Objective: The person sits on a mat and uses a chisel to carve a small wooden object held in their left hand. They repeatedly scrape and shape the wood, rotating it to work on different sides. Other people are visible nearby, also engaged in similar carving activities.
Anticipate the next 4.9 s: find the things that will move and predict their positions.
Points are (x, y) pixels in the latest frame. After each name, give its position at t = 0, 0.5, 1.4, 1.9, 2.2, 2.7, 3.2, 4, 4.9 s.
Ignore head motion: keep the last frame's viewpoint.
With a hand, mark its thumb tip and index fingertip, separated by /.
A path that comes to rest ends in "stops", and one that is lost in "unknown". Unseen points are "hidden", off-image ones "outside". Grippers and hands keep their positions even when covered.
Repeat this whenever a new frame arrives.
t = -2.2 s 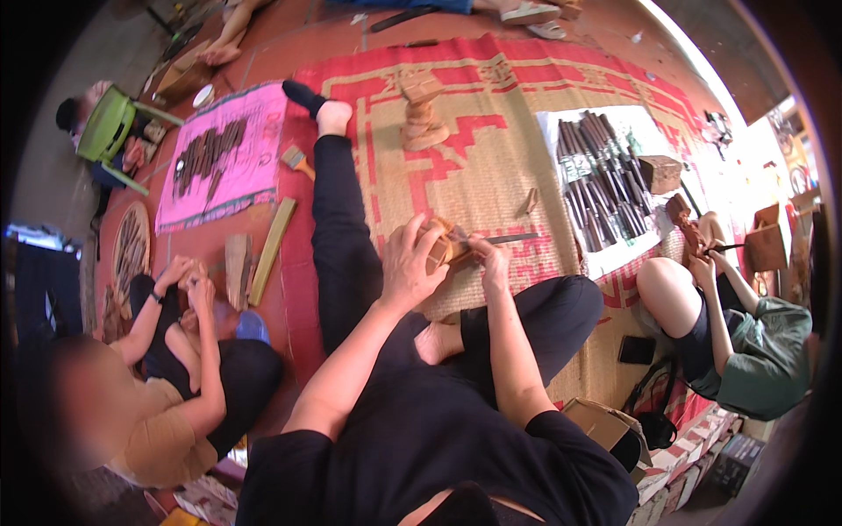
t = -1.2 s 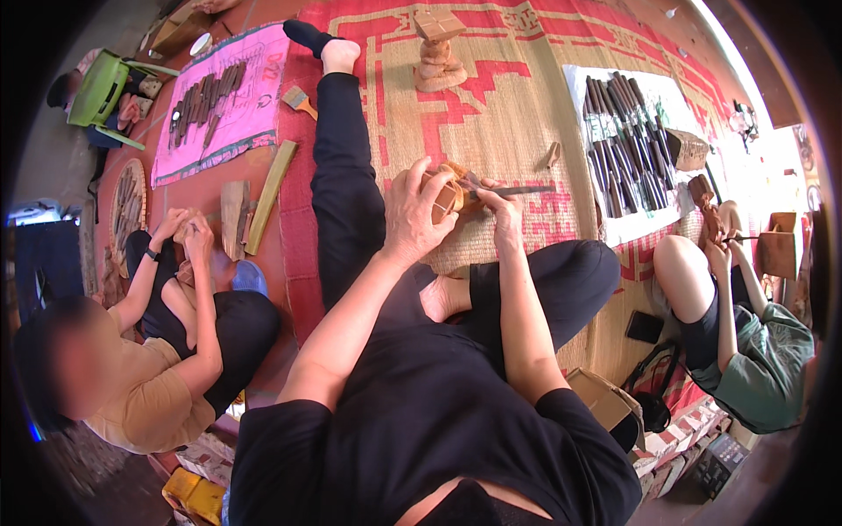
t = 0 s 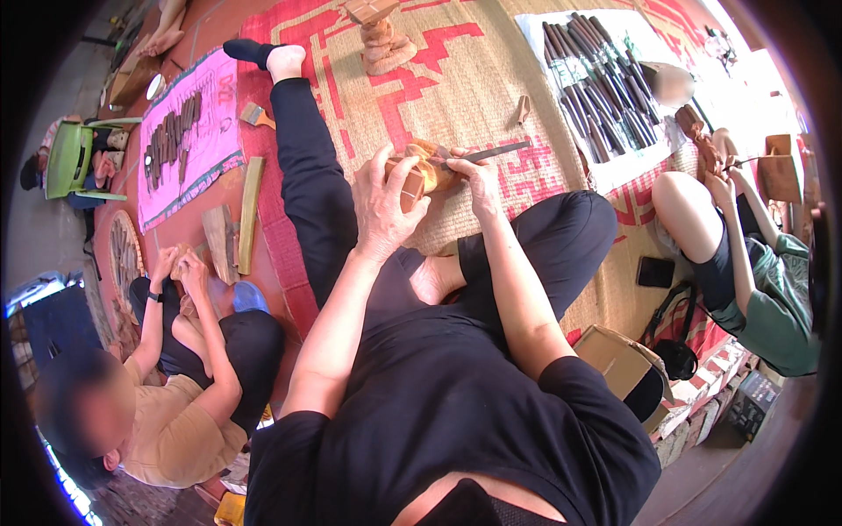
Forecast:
flat metal chisel: (488, 153) (501, 154) (487, 152) (486, 153) (489, 152) (494, 156) (500, 159) stops

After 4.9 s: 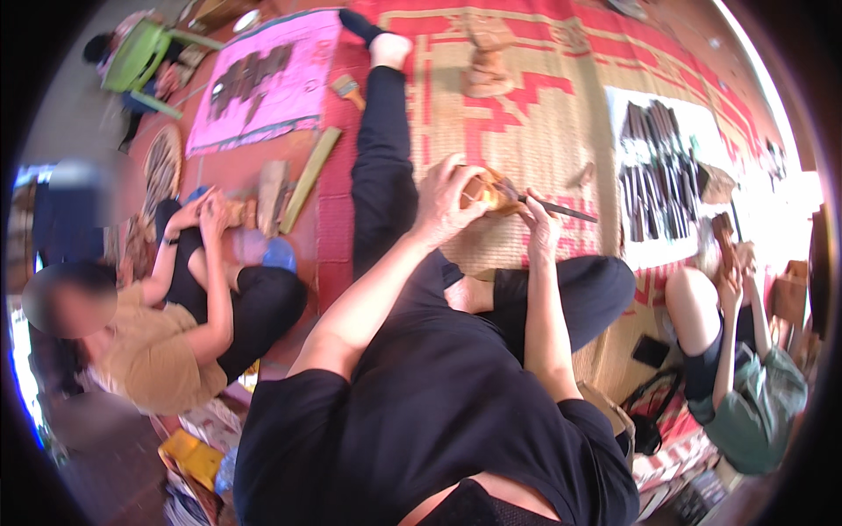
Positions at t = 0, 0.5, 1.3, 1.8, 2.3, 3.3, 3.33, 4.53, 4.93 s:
flat metal chisel: (558, 209) (554, 201) (551, 195) (552, 197) (556, 202) (545, 197) stops
left hand: (484, 203)/(480, 171) (481, 199)/(470, 166) (487, 194)/(473, 162) (488, 197)/(477, 164) (492, 201)/(484, 172) (467, 207)/(459, 173) (468, 207)/(460, 174) (473, 220)/(473, 186) (473, 224)/(475, 189)

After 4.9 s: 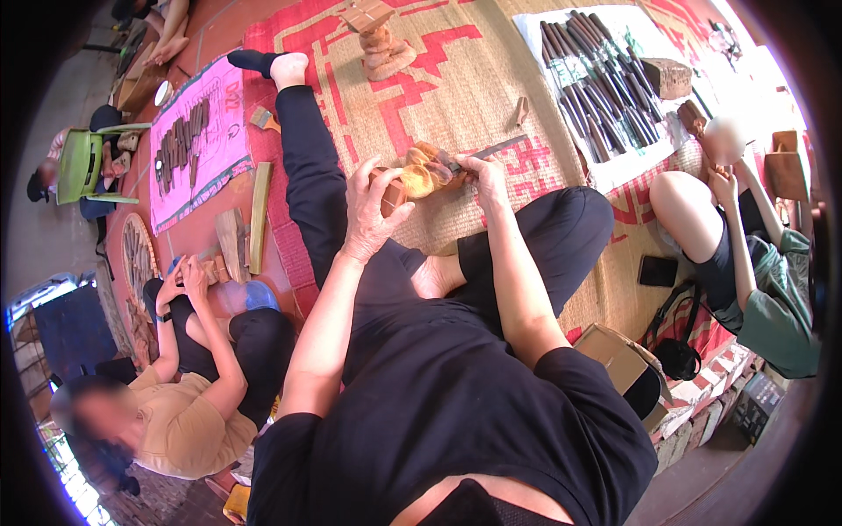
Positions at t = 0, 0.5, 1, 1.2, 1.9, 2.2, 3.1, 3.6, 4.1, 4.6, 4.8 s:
carved wooden figurine: (420, 175) (419, 175) (423, 176) (424, 176) (424, 172) (426, 176) (433, 177) (434, 185) (418, 185) (424, 182) (427, 183)
left hand: (411, 206)/(398, 171) (413, 210)/(400, 175) (415, 212)/(406, 175) (414, 211)/(404, 175) (430, 199)/(414, 176) (429, 201)/(413, 158) (427, 204)/(427, 167) (429, 202)/(435, 168) (421, 199)/(379, 159) (412, 190)/(382, 153) (416, 191)/(387, 152)

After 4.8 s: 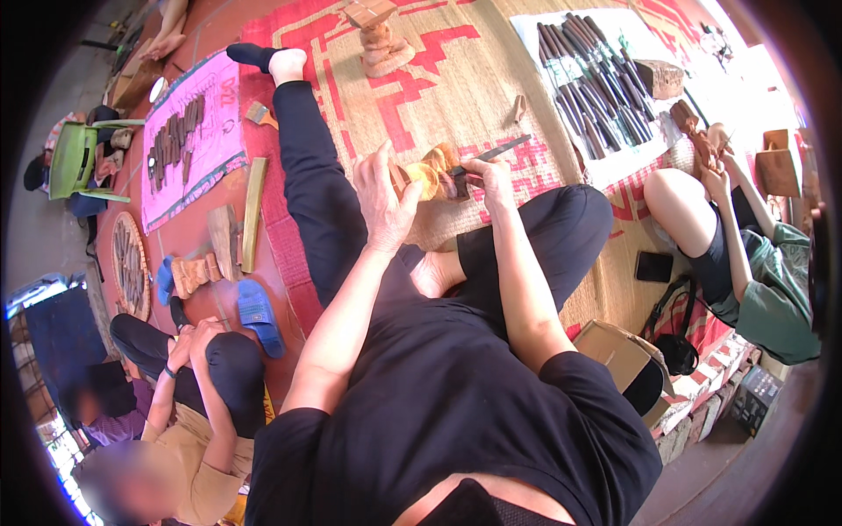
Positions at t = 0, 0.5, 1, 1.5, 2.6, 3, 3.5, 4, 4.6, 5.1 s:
left hand: (416, 184)/(388, 144) (424, 185)/(397, 144) (426, 186)/(402, 145) (426, 184)/(402, 146) (412, 175)/(384, 141) (406, 174)/(375, 142) (402, 171)/(377, 140) (390, 167)/(366, 139) stops
right hand: (465, 162)/(466, 157) (460, 164)/(459, 160) (460, 167)/(462, 164) (464, 164)/(462, 161) (461, 166)/(463, 162) (458, 168)/(456, 167) (452, 177)/(455, 172) (452, 178)/(456, 171) (462, 168)/(465, 166) (464, 170)/(467, 164)

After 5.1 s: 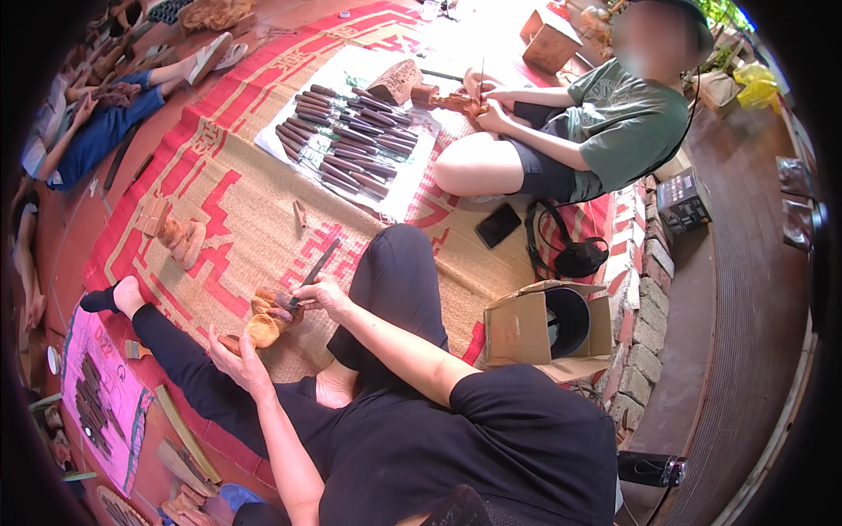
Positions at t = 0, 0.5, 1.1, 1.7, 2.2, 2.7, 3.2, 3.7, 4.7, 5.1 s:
left hand: (242, 335)/(212, 327) (242, 335)/(212, 327) (246, 329)/(215, 318) (252, 327)/(220, 315) (256, 329)/(222, 317) (263, 330)/(227, 317) (268, 332)/(231, 318) stops

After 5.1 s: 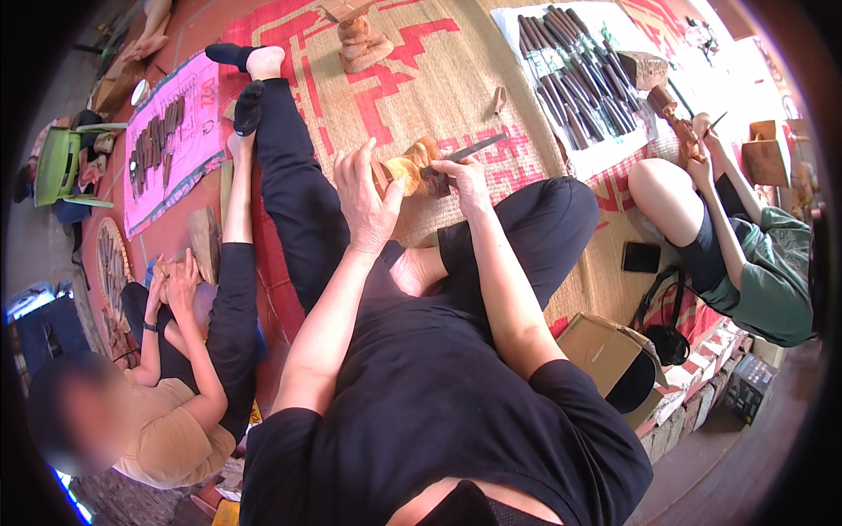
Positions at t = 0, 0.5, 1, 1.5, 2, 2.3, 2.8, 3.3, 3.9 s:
left hand: (399, 179)/(374, 142) (403, 181)/(377, 143) (398, 180)/(370, 144) (398, 181)/(371, 143) (391, 179)/(361, 145) (390, 179)/(359, 145) (385, 185)/(354, 152) unknown

